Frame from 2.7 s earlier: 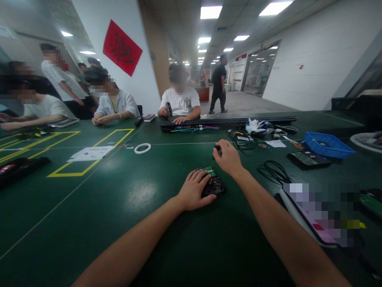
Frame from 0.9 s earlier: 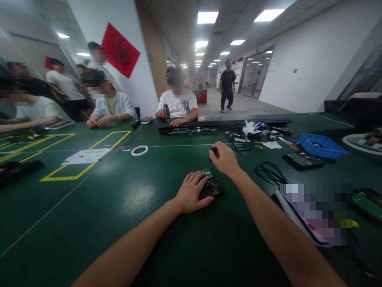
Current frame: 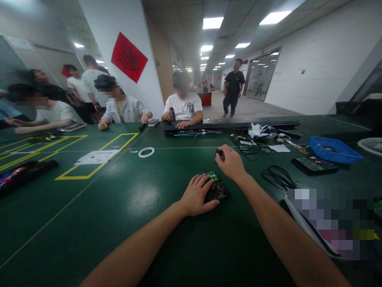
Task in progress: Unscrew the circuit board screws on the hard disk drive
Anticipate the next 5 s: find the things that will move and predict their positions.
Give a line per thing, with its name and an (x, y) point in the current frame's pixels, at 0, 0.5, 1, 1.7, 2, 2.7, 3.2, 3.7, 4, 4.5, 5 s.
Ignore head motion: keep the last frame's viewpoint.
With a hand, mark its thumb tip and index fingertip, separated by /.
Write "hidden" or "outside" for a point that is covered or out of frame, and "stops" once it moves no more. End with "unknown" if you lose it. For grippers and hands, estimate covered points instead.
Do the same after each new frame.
dark-handled screwdriver: (219, 155) (219, 156) (219, 156) (219, 157) (219, 157) (218, 158) (216, 163) stops
right hand: (218, 154)/(218, 150) (218, 154)/(218, 150) (218, 153)/(218, 151) (218, 154)/(218, 151) (217, 154)/(218, 151) (213, 156)/(213, 155) stops

